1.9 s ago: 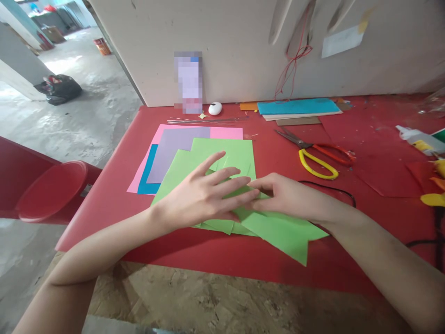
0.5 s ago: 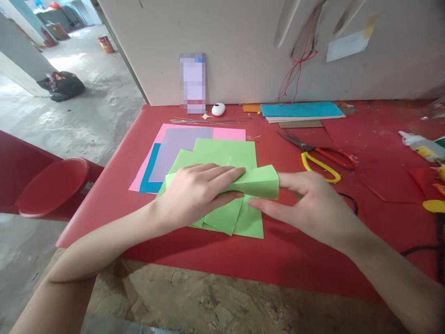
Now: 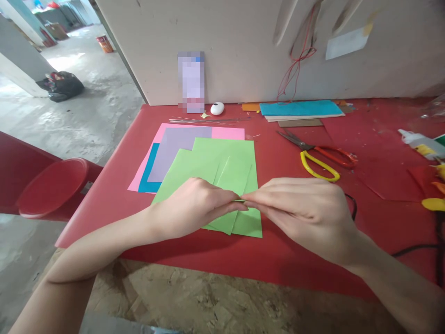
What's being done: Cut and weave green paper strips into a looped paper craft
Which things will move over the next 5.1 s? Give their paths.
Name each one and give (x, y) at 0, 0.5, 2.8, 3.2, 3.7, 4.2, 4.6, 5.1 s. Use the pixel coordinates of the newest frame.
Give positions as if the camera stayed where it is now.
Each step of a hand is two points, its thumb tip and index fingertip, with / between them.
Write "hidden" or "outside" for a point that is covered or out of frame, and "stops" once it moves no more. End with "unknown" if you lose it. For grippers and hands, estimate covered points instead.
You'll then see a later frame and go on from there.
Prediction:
folded green paper strip: (239, 199) (239, 188) (245, 185) (241, 191) (239, 178) (234, 186) (234, 189) (227, 177)
left hand: (245, 207)/(223, 216) (231, 191)/(208, 207) (226, 172)/(227, 163) (239, 194)/(233, 198) (227, 178)/(219, 190) (225, 184)/(225, 172) (209, 189)/(217, 198) (219, 174)/(214, 180)
right hand: (252, 197)/(239, 208) (288, 173)/(282, 170) (276, 180)/(271, 190) (249, 186)/(242, 193) (267, 173)/(261, 183) (254, 184)/(251, 196) (249, 188)/(246, 202) unknown

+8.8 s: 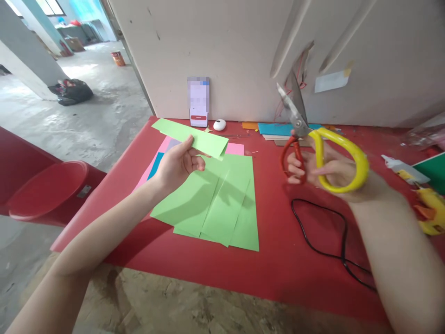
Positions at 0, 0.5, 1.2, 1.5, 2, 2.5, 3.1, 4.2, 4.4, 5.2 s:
folded green paper strip: (191, 137) (178, 128) (192, 140) (186, 135) (178, 127) (185, 134) (197, 144) (173, 122) (185, 132) (227, 190)
scissors with red and yellow handles: (314, 147) (257, 203) (255, 203) (255, 203) (254, 211) (248, 215) (250, 217) (264, 208) (272, 203) (304, 183)
left hand: (193, 136)/(200, 151) (183, 128)/(189, 134) (215, 166)/(208, 178) (213, 166)/(209, 179) (207, 165)/(207, 174) (211, 172)/(208, 182) (220, 184)/(216, 194) (181, 123)/(182, 126) (189, 132)/(191, 133) (233, 187)/(236, 189)
right hand: (305, 157)/(294, 156) (256, 220)/(232, 202) (247, 216)/(227, 209) (240, 206)/(231, 212) (237, 202)/(235, 217) (229, 216)/(226, 219) (233, 204)/(230, 220) (242, 204)/(237, 208) unknown

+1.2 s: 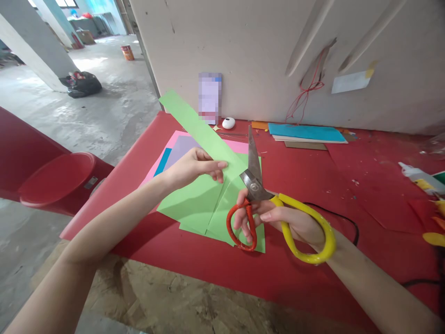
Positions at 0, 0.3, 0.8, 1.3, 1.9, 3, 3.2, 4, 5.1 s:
folded green paper strip: (205, 136) (200, 131) (194, 121) (200, 129) (211, 140) (187, 117) (198, 127) (239, 189) (249, 197)
scissors with red and yellow handles: (271, 204) (271, 204) (270, 213) (263, 215) (265, 218) (278, 210) (286, 205) (321, 186) (321, 186)
left hand: (227, 164)/(219, 176) (226, 164)/(221, 177) (221, 163)/(219, 171) (224, 170)/(219, 180) (233, 182)/(228, 193) (194, 118)/(195, 122) (202, 128)/(204, 130) (246, 186)/(248, 189) (248, 200)/(242, 212)
right hand: (258, 217)/(239, 208) (252, 206)/(242, 211) (249, 202)/(246, 217) (241, 216)/(237, 218) (246, 203)/(240, 220) (253, 205)/(247, 208) unknown

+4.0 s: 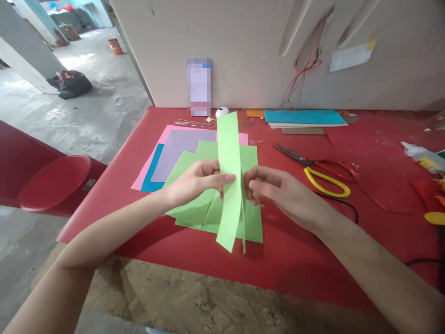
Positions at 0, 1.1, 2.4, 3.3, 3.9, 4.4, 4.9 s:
folded green paper strip: (230, 181) (241, 189) (245, 197) (247, 215) (241, 222) (238, 222) (233, 244)
left hand: (236, 177)/(239, 180) (240, 192)/(236, 204) (245, 193)/(223, 206) (243, 193)/(214, 204) (243, 192)/(211, 202) (243, 193)/(209, 198) (244, 198)/(211, 200)
right hand: (244, 176)/(243, 186) (242, 195)/(252, 205) (246, 190)/(243, 206) (244, 196)/(258, 211) (242, 198)/(265, 213) (245, 192)/(262, 210) (242, 198)/(263, 211)

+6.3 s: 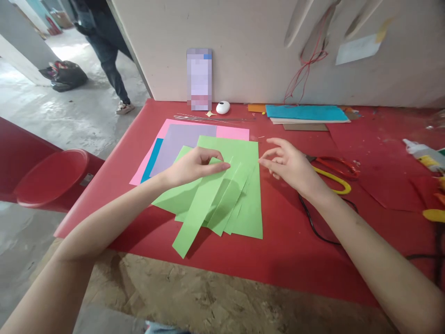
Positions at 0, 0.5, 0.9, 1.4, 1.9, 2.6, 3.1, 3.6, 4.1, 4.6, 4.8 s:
folded green paper strip: (202, 202) (224, 212) (227, 190) (244, 185) (237, 195) (239, 196) (227, 205) (206, 233) (209, 224) (220, 215) (224, 211)
left hand: (231, 166)/(216, 174) (232, 146)/(251, 166) (243, 175)/(256, 166) (250, 197)/(261, 170) (252, 201)/(255, 213) (255, 204)/(255, 215) (250, 193)/(257, 208) (257, 214)/(263, 229) (261, 213)/(255, 229) (259, 211)/(251, 224) (257, 211)/(247, 223)
right hand: (255, 159)/(260, 147) (226, 189)/(243, 205) (239, 181)/(238, 183) (258, 195)/(263, 213) (257, 202)/(264, 193) (259, 197)/(262, 204) (254, 192)/(256, 199) (248, 199)/(256, 219) (256, 190)/(272, 211) (269, 180)/(282, 197) (274, 178)/(285, 194)

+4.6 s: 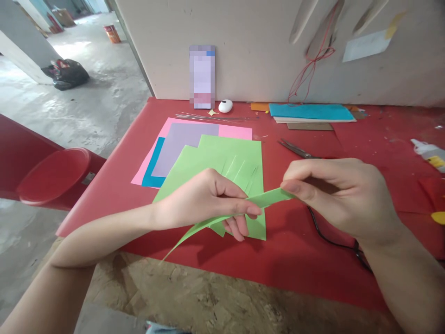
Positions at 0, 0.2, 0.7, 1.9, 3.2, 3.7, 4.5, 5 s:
folded green paper strip: (224, 216) (228, 212) (250, 192) (260, 223) (294, 216) (321, 255) (234, 228) (226, 220)
left hand: (264, 213)/(256, 226) (263, 213)/(252, 225) (257, 210)/(237, 218) (254, 228)/(250, 247) (246, 227)/(240, 249) (236, 198)/(238, 212) (249, 175)/(252, 194) (265, 209)/(251, 226)
right hand: (276, 181)/(289, 199) (280, 179)/(292, 196) (303, 165)/(309, 180) (277, 222)/(287, 241) (307, 212)/(329, 235) (262, 212)/(263, 234) (241, 201)/(263, 233) (266, 177)/(278, 195)

